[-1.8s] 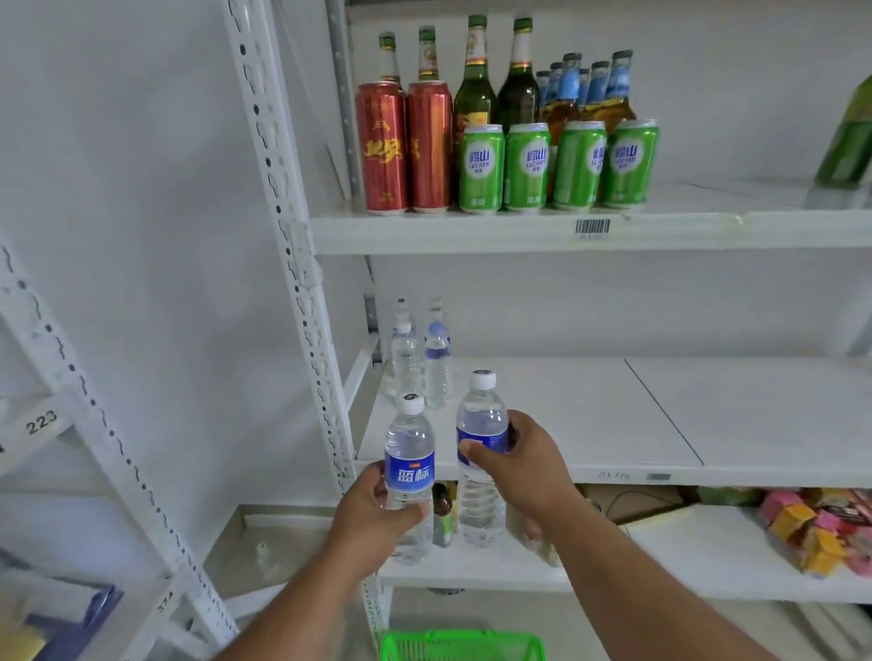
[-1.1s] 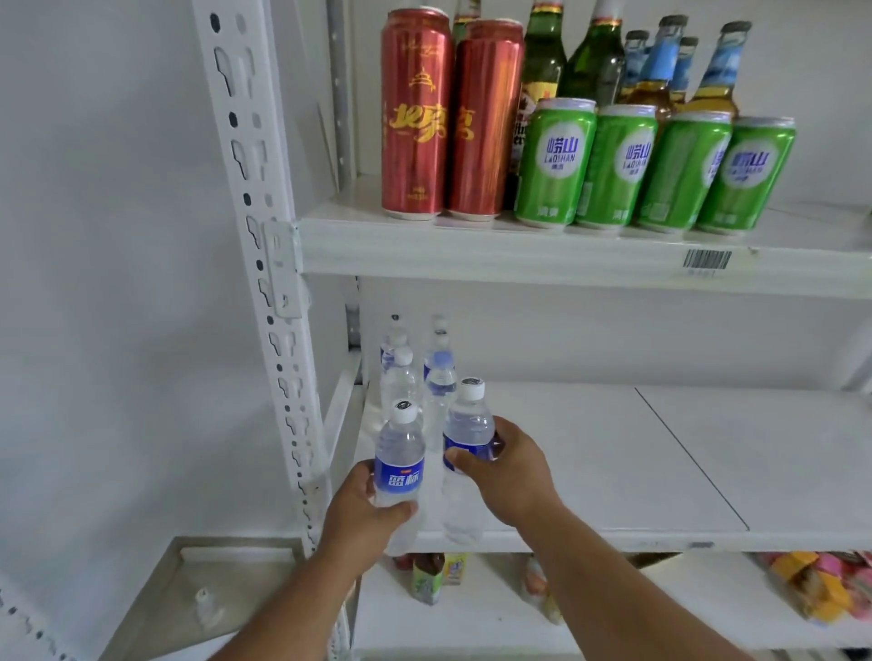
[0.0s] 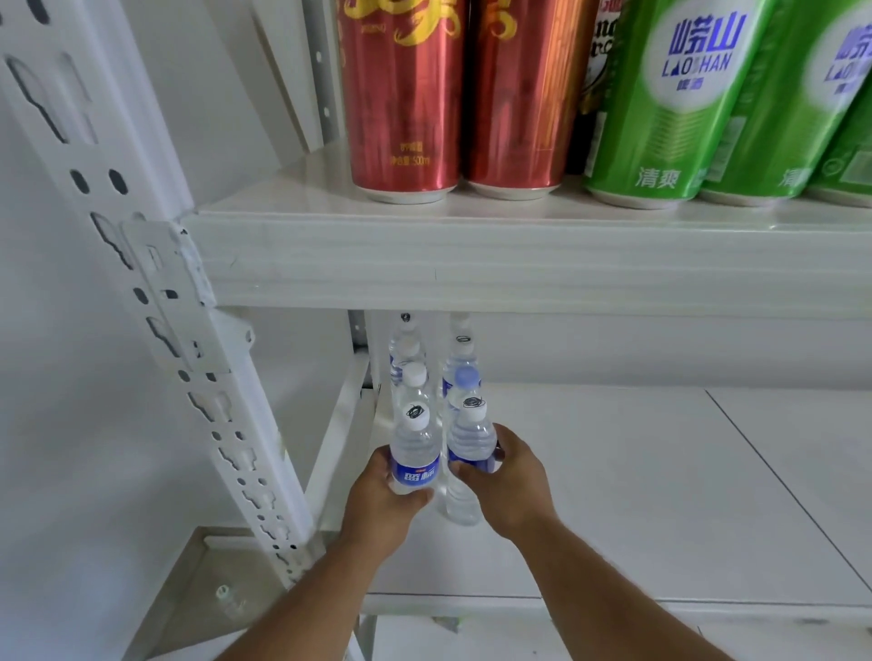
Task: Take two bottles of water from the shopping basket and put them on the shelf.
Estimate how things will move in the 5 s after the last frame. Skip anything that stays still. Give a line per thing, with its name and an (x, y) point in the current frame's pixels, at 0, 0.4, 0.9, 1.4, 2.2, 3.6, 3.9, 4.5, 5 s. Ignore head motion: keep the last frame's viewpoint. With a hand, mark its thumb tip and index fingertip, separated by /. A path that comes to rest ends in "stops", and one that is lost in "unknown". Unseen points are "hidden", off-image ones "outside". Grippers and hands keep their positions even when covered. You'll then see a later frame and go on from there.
blue-label water bottle with printed cap: (416, 463) (414, 458) (412, 459) (415, 436) stops
blue-label water bottle with printed cap: (469, 459) (469, 456) (468, 459) (468, 440) stops
left hand: (436, 494)/(411, 456) (434, 490)/(407, 451) (433, 504)/(404, 451) (421, 587)/(392, 519) outside outside outside outside outside
right hand: (457, 464)/(467, 446) (454, 461)/(467, 436) (458, 474)/(478, 450) (465, 572)/(500, 532) outside outside outside outside outside

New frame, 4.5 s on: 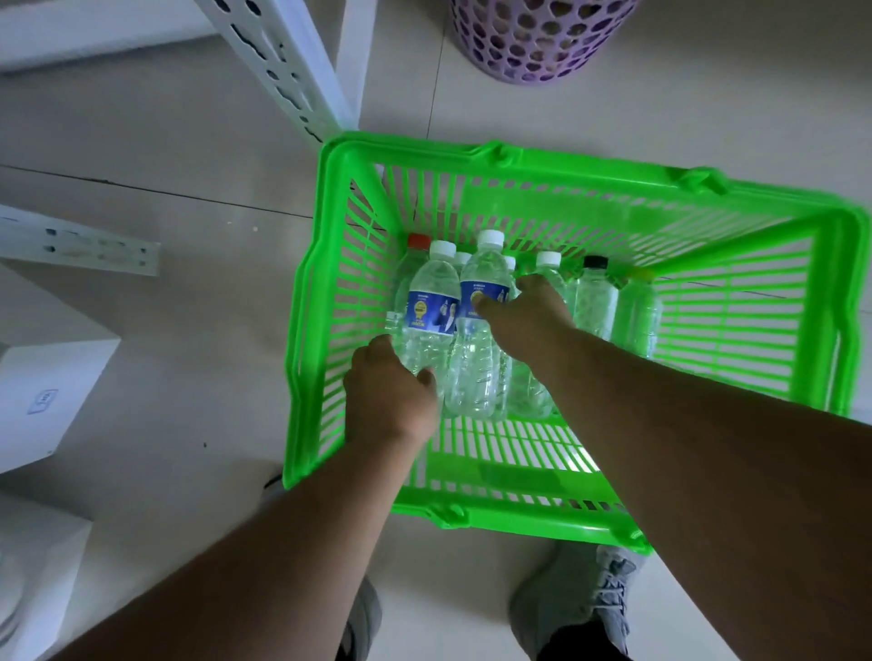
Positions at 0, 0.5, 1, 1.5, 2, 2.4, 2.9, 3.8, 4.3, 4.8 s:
blue-label water bottle with plain white cap: (480, 322) (481, 324) (525, 311) hidden hidden hidden hidden hidden hidden hidden
left hand: (428, 364)/(384, 335) (447, 362)/(397, 342) (462, 396)/(410, 379) unknown
right hand: (476, 293)/(518, 280) (459, 280)/(499, 298) (505, 278)/(531, 276) unknown

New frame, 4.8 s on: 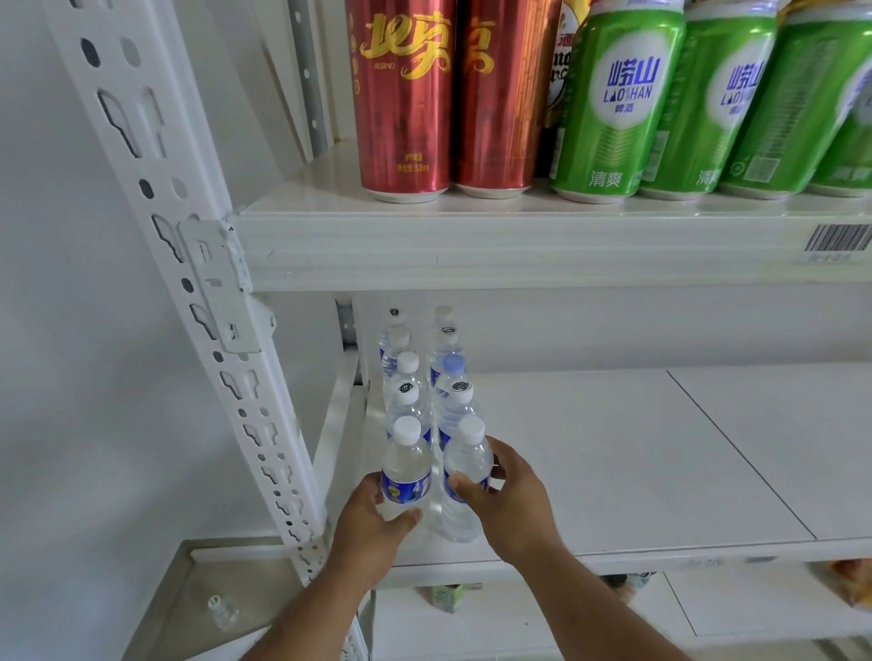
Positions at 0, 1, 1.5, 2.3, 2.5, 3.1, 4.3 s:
left hand: (423, 511)/(397, 475) (411, 538)/(382, 490) (430, 611)/(393, 546) outside outside outside outside
right hand: (452, 479)/(465, 445) (453, 498)/(478, 461) (498, 602)/(524, 532) outside outside outside outside

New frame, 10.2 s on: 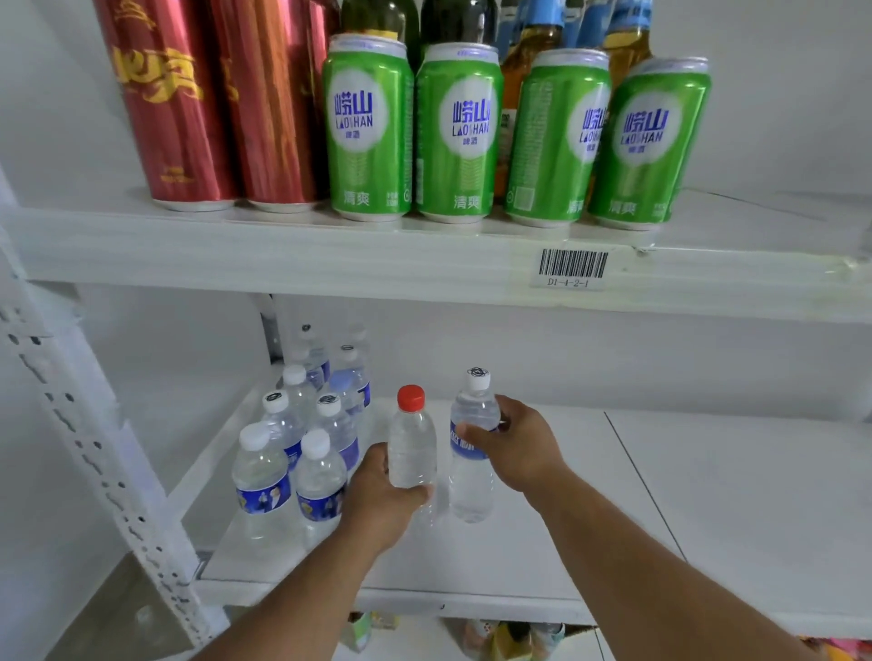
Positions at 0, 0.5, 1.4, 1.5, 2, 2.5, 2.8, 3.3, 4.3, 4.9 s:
clear bottle with red cap: (411, 452) (418, 396) (414, 380) stops
blue-label water bottle with printed cap: (473, 444) (463, 389) (448, 380) stops
left hand: (433, 487)/(406, 453) (438, 418)/(414, 398) (428, 397)/(409, 378) (424, 397)/(406, 377) (415, 403)/(383, 384) (430, 480)/(415, 430) (410, 508)/(399, 447) outside/(401, 625) outside outside
right hand: (462, 429)/(467, 413) (454, 382)/(462, 371) (444, 374)/(448, 367) (445, 376)/(448, 372) (444, 378)/(474, 362) (445, 468)/(470, 440) (430, 507)/(462, 451) outside/(467, 630) outside outside

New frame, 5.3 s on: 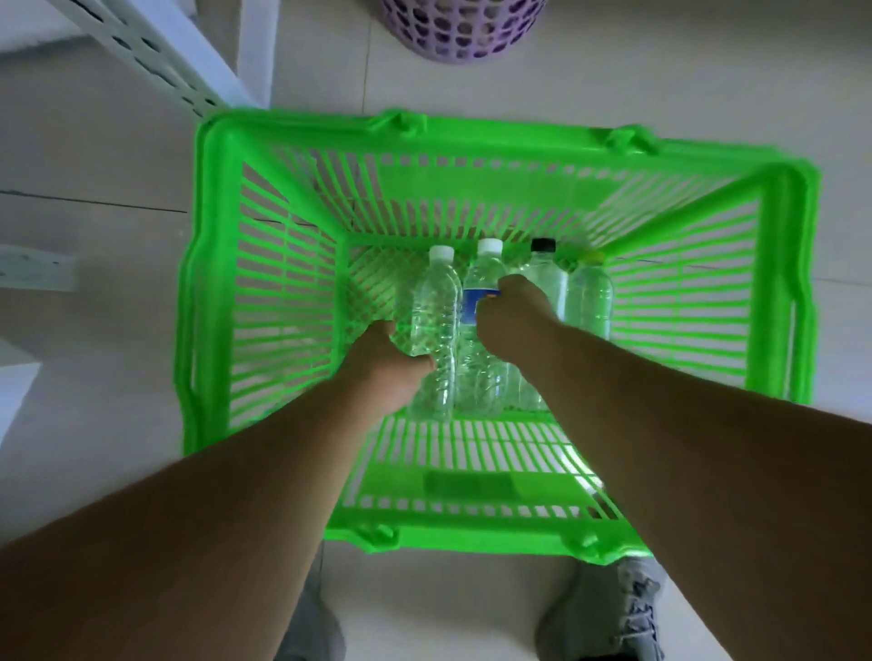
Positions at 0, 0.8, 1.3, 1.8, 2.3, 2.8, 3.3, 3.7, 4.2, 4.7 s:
unlabelled clear bottle with white cap: (435, 331) (387, 331) (375, 290) hidden hidden hidden hidden hidden hidden hidden
blue-label water bottle with printed cap: (481, 324) (439, 332) (611, 283) hidden hidden hidden hidden hidden hidden hidden
left hand: (433, 355)/(386, 318) (415, 357)/(390, 350) (436, 486)/(373, 371) unknown
right hand: (492, 310)/(495, 299) (415, 291)/(447, 306) (638, 123)/(659, 183) unknown

